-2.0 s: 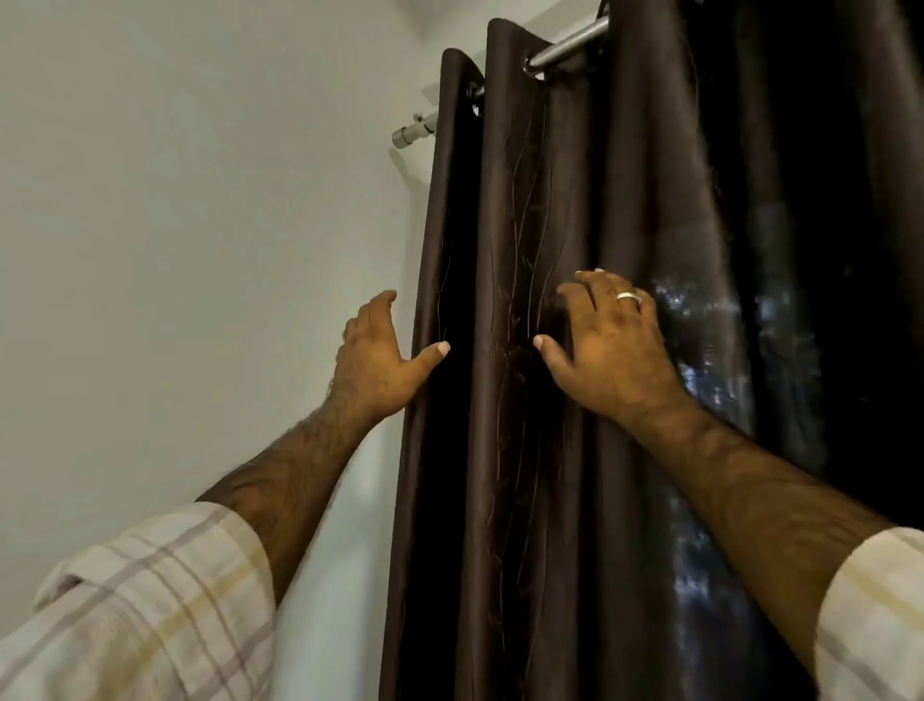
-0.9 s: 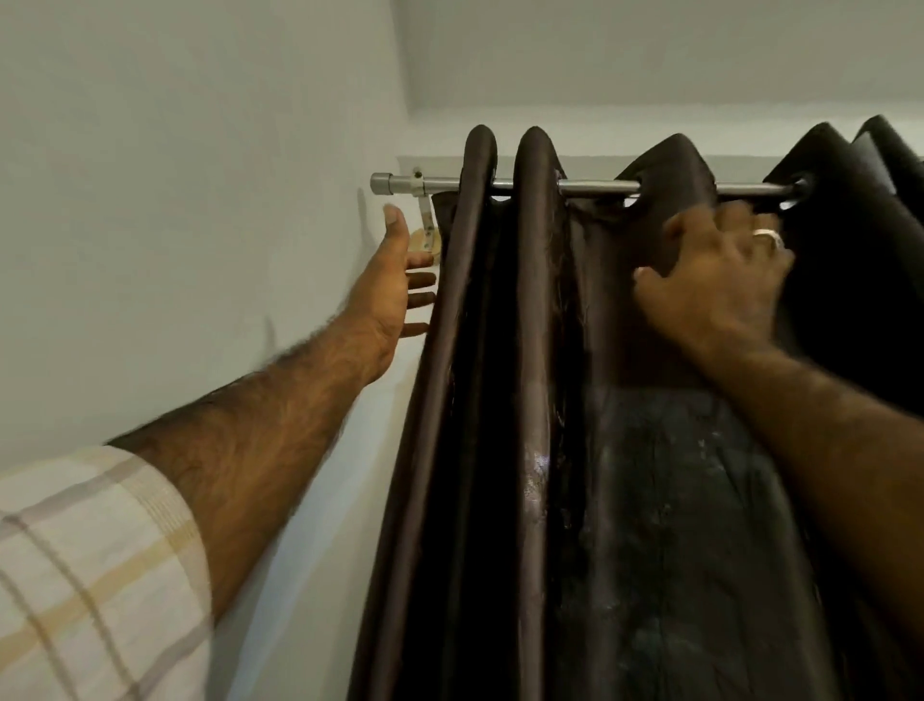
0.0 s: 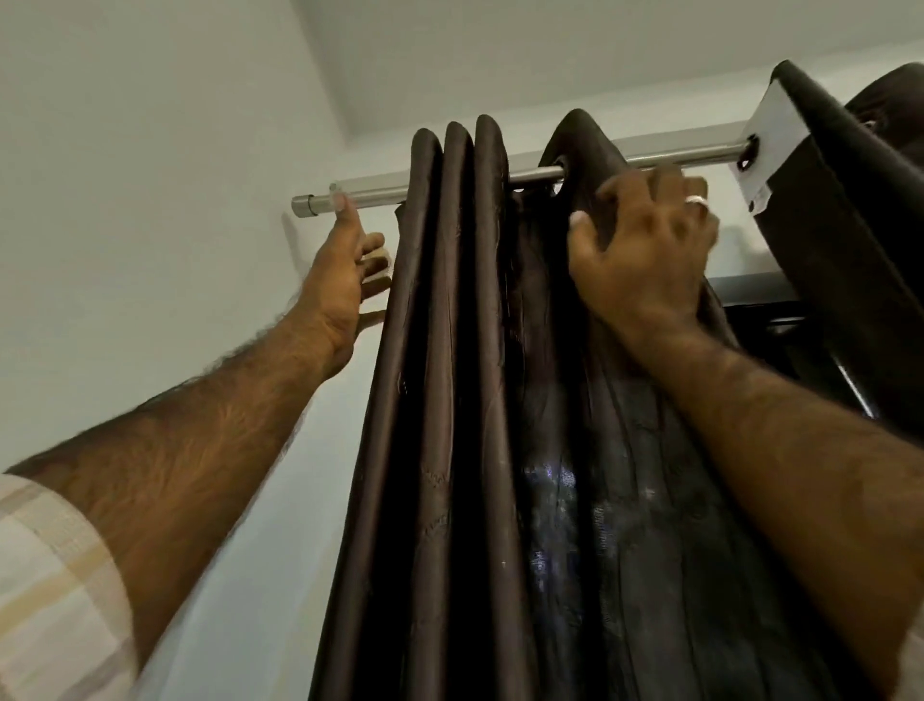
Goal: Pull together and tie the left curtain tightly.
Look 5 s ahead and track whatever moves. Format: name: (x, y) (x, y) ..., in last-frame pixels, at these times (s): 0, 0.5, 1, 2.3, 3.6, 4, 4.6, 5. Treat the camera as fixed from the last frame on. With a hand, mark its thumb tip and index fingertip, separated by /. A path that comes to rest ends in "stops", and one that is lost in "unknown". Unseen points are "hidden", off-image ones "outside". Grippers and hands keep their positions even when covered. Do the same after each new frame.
dark brown curtain: (513, 419) (472, 414) (474, 369) (465, 435) outside outside outside outside
left hand: (336, 191)/(389, 237) (371, 186)/(447, 249) (389, 129)/(446, 187) (421, 302)/(405, 305) outside outside unknown
right hand: (585, 216)/(616, 202) (538, 152)/(475, 236) (529, 129)/(488, 168) (498, 301)/(521, 294) outside outside unknown

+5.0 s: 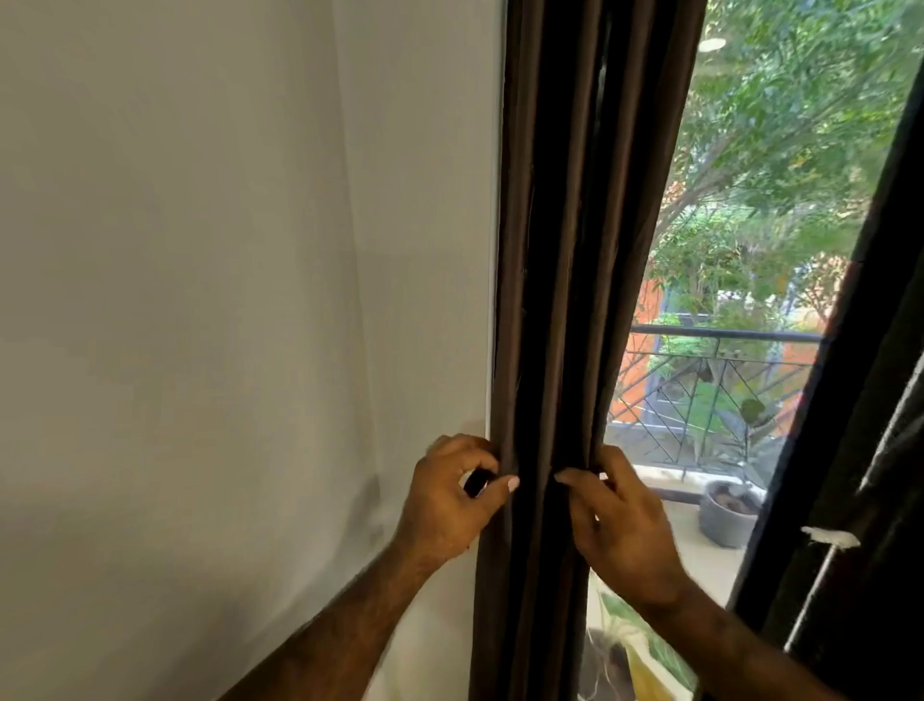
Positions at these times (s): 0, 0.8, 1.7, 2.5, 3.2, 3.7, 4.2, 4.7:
dark brown curtain: (560, 347) (584, 403) (584, 437) (580, 463) (586, 486) (555, 483) (560, 464) (531, 471)
left hand: (514, 471)/(500, 471) (543, 517)/(537, 513) (546, 536)/(553, 532) (549, 560)/(551, 555) (482, 550)/(482, 546) (518, 576)/(509, 561) (563, 599)/(556, 589) (506, 597)/(512, 611)
right hand: (570, 492)/(562, 474) (587, 545)/(586, 535) (626, 564)/(629, 546) (564, 614)/(555, 580) (630, 609)/(676, 580) (571, 604)/(566, 581) (551, 647)/(547, 601) (571, 556)/(577, 539)

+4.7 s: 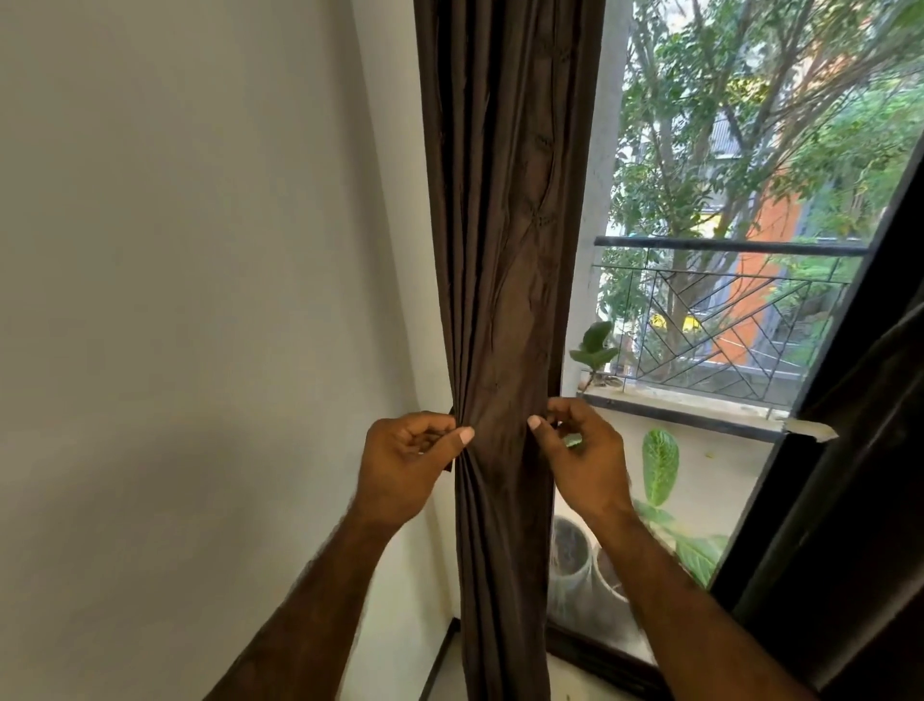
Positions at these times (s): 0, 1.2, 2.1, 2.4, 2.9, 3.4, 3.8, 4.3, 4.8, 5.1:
dark brown curtain: (502, 340) (498, 336) (491, 343) (487, 346) (486, 338) (471, 342) (482, 342) (488, 344) (481, 340) (474, 343)
left hand: (466, 432)/(463, 438) (458, 415)/(449, 424) (471, 426)/(460, 431) (468, 431)/(457, 435) (466, 438)/(457, 441) (436, 424)/(422, 439) (455, 429)/(449, 438) (469, 433)/(459, 436) (446, 435)/(432, 452) (442, 413)/(422, 437)
right hand: (537, 417)/(545, 404) (519, 440)/(525, 414) (487, 462)/(485, 438) (480, 484)/(478, 461) (492, 505)/(483, 472) (504, 440)/(507, 442) (473, 479)/(475, 451) (473, 488)/(473, 449) (518, 414)/(523, 403) (505, 435)/(510, 430)

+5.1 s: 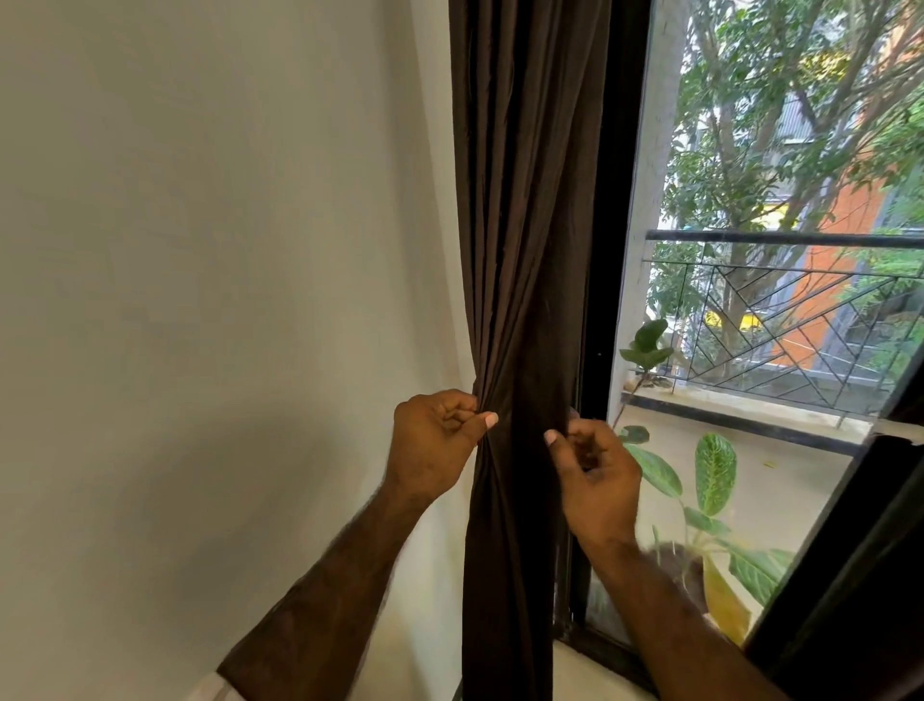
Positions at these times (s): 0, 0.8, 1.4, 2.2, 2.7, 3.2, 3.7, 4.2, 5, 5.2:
dark brown curtain: (525, 340) (513, 340) (509, 337) (493, 345) (500, 348) (503, 353) (522, 358) (533, 344) (557, 352) (560, 350)
brown fabric tieback: (499, 400) (499, 400) (499, 400) (526, 427) (522, 447) (511, 435) (520, 437) (532, 431) (543, 447) (555, 458)
left hand: (492, 409)/(472, 432) (496, 431)/(489, 433) (501, 431)/(484, 441) (476, 414)/(462, 435) (509, 424)/(488, 423) (501, 404)/(502, 402) (523, 407)/(521, 412) (536, 411)/(538, 416) (519, 440)/(532, 427) (537, 445)/(545, 437)
right hand: (555, 433)/(561, 428) (507, 474)/(507, 439) (527, 496)/(518, 468) (498, 473)/(499, 449) (499, 495)/(491, 462) (551, 478)/(543, 469) (532, 441)/(535, 420) (533, 434)/(530, 423) (561, 439)/(557, 428) (566, 461)/(565, 441)

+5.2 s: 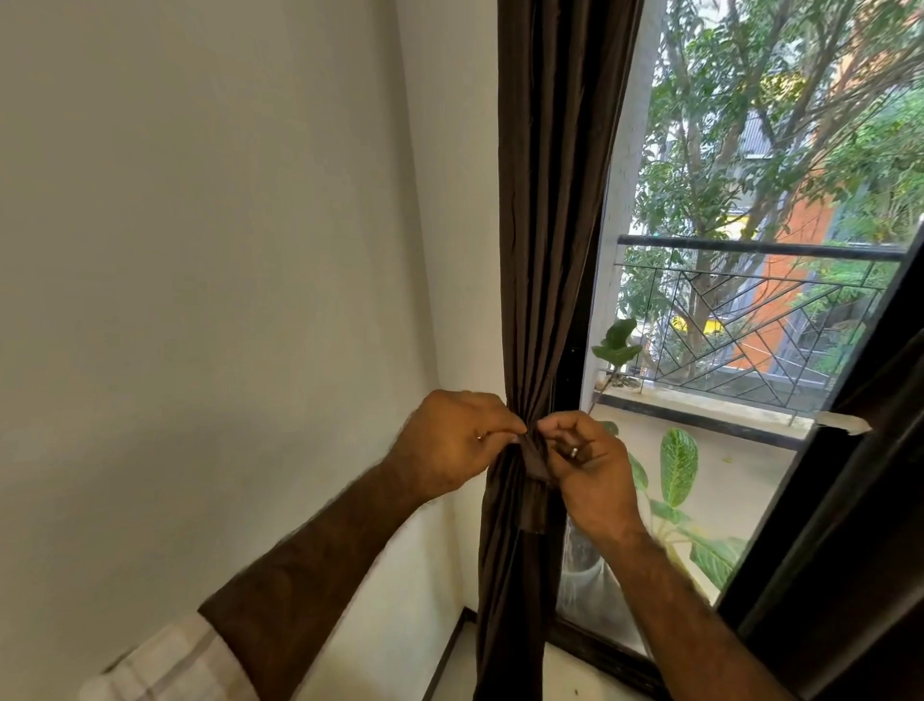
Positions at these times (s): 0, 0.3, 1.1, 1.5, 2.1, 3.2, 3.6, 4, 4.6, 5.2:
dark brown curtain: (536, 340) (555, 343) (552, 342) (558, 340) (557, 346) (544, 352) (544, 355) (547, 361) (557, 362) (547, 357)
brown fabric tieback: (530, 441) (554, 455) (555, 404) (548, 399) (550, 407) (539, 396) (539, 389) (538, 393) (550, 399) (546, 398)
left hand: (512, 430)/(520, 422) (538, 431)/(548, 431) (542, 409)/(546, 406) (540, 418)/(528, 378) (541, 414)/(537, 402) (514, 398)/(505, 415) (524, 399)/(516, 400) (519, 394)/(518, 393) (536, 430)/(521, 407) (528, 418)/(515, 400)
right hand: (540, 446)/(540, 426) (548, 464)/(544, 437) (561, 425)/(592, 397) (567, 400)/(570, 404) (565, 407)/(564, 400) (558, 389)/(554, 391) (559, 366)/(552, 389) (561, 383)/(557, 376) (561, 386)/(563, 375) (561, 387)/(563, 364)

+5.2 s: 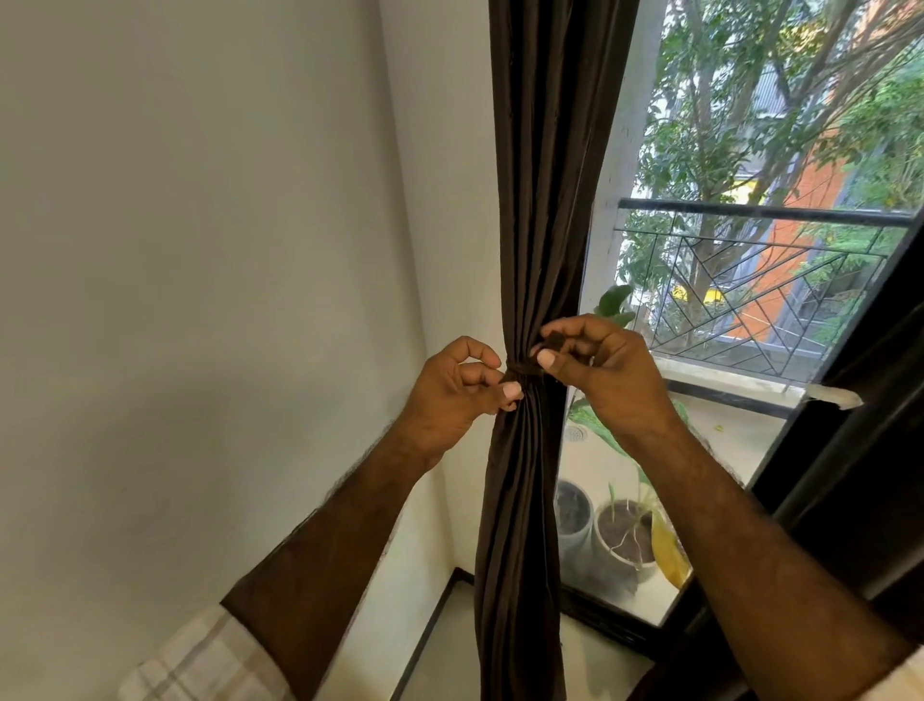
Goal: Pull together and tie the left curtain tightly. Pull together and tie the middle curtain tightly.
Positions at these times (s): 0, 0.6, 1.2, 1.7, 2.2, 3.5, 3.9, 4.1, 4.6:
dark brown curtain: (530, 325) (521, 317) (511, 317) outside stops
brown fabric tieback: (524, 369) (510, 375) (488, 360) (521, 348) (583, 347) hidden hidden hidden hidden
left hand: (509, 389)/(495, 370) (501, 413)/(487, 394) (497, 392)/(494, 388) (513, 391)/(501, 392) (788, 390)/(746, 405) unknown
right hand: (542, 357)/(546, 332) (525, 337)/(534, 327) (527, 338)/(527, 325) (578, 369)/(583, 363) outside unknown

